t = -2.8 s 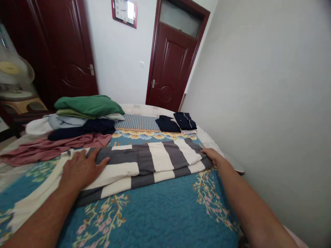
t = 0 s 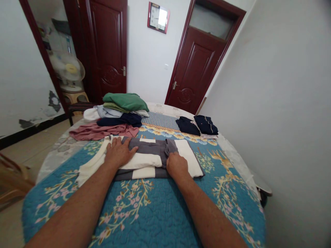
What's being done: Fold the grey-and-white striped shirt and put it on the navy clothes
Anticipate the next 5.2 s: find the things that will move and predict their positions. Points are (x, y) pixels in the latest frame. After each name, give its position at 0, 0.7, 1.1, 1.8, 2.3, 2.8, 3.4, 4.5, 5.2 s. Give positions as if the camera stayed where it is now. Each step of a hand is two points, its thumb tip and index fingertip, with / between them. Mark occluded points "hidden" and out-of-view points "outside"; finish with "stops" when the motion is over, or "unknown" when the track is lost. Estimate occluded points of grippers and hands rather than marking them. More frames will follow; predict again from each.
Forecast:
left hand: (137, 146)/(129, 138) (137, 146)/(129, 138) (142, 145)/(139, 136) (178, 172)/(175, 157) (178, 173)/(175, 157) (180, 174)/(175, 157) (180, 174)/(174, 157) (165, 164)/(169, 155) (156, 155)/(160, 148)
right hand: (169, 158)/(169, 159) (169, 161)/(169, 159) (168, 178)/(171, 177) (184, 162)/(187, 153) (176, 147)/(182, 142) (181, 141)/(185, 137) (193, 161)/(196, 156) (184, 162)/(185, 155) (168, 156)/(169, 156)

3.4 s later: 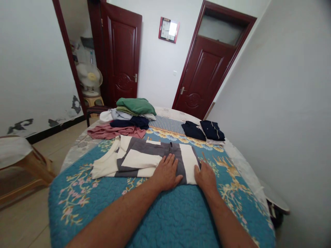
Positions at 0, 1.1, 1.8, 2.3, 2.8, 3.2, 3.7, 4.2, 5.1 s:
grey-and-white striped shirt: (146, 161) (146, 160) (145, 160) (155, 158) (154, 156) (150, 157) (146, 157) stops
left hand: (183, 176)/(178, 160) (168, 166)/(173, 157) (161, 156)/(165, 149) (164, 157)/(167, 152) (165, 158)/(169, 153) (166, 158)/(169, 154) (166, 158)/(169, 155) (166, 159)/(169, 157) (187, 179)/(189, 171)
right hand: (197, 165)/(201, 161) (188, 165)/(189, 158) (172, 158)/(174, 158) (212, 151)/(208, 150) unknown

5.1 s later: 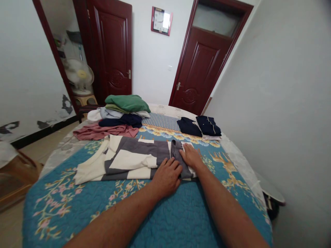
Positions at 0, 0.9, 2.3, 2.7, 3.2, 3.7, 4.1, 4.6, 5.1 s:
grey-and-white striped shirt: (139, 160) (140, 157) (143, 160) (134, 161) (133, 159) (132, 159) (126, 160) stops
left hand: (181, 179)/(183, 170) (179, 173)/(182, 169) (129, 148)/(132, 148) (128, 147)/(131, 147) (128, 148)/(132, 148) (130, 149)/(134, 147) (149, 159)/(158, 151) (153, 159)/(151, 149) (152, 159)/(150, 148)
right hand: (181, 150)/(183, 145) (189, 158)/(192, 151) (195, 149)/(194, 150) (168, 145)/(168, 144) (146, 153)/(147, 150) (135, 168)/(137, 170) (153, 168)/(156, 155) (158, 153)/(160, 146) (158, 140)/(165, 138)

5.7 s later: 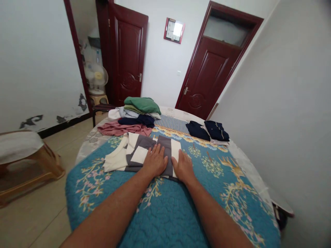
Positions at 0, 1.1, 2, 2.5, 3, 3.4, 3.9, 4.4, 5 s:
grey-and-white striped shirt: (144, 156) (188, 163) (172, 153) (171, 154) (172, 160) (172, 160) (172, 160) (174, 159) (173, 156)
left hand: (167, 157)/(164, 147) (169, 161)/(171, 159) (153, 150)/(158, 149) (152, 149)/(157, 149) (170, 160)/(168, 151) (169, 160)/(166, 150) (169, 158)/(165, 149) (171, 165)/(171, 154) (182, 175)/(183, 161)
right hand: (174, 158)/(180, 150) (209, 159)/(208, 158) (160, 152)/(165, 147) (155, 152)/(158, 152) (171, 156)/(174, 147) (172, 143)/(177, 142) (176, 142)/(177, 138) (186, 172)/(184, 159) (189, 175)/(189, 176)

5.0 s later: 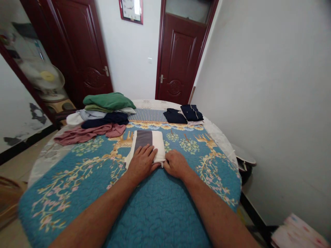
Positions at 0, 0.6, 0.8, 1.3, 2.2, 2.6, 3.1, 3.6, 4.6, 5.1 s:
left hand: (159, 163)/(158, 150) (157, 163)/(160, 152) (157, 163)/(160, 153) (157, 162)/(160, 151) (153, 141)/(156, 136) (151, 135)/(148, 134) (140, 152)/(136, 144) (137, 149)/(139, 145) (136, 145)/(133, 143) (136, 137)/(146, 141)
right hand: (165, 161)/(166, 162) (164, 164)/(164, 164) (163, 164)/(164, 164) (164, 165)/(164, 165) (153, 164)/(151, 150) (153, 165)/(150, 153) (154, 148)/(152, 140) (160, 146)/(159, 140) (154, 147)/(154, 142) (161, 144)/(157, 137)

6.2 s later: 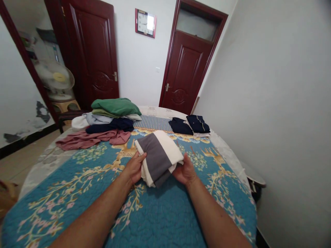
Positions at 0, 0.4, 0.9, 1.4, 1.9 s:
grey-and-white striped shirt: (158, 157) (157, 156) (168, 157) (188, 132) (198, 120)
left hand: (150, 155)/(148, 147) (149, 152)/(147, 145) (148, 151)/(150, 153) (152, 155)/(150, 156) (151, 154)/(149, 157)
right hand: (183, 151)/(171, 151) (165, 159)/(165, 152) (175, 158)/(173, 154) unknown

